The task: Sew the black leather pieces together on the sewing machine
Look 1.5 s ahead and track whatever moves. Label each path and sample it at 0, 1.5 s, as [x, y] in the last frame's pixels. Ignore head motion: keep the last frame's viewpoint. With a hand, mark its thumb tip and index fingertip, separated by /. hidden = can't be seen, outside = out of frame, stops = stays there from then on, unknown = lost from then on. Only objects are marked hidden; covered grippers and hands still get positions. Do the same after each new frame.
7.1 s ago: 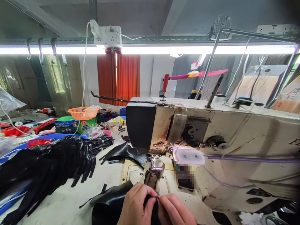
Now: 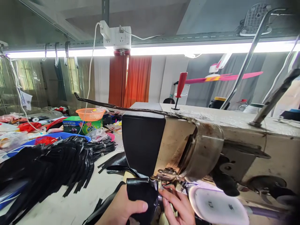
left hand: [153, 207]/[155, 188] [152, 193]/[150, 189]

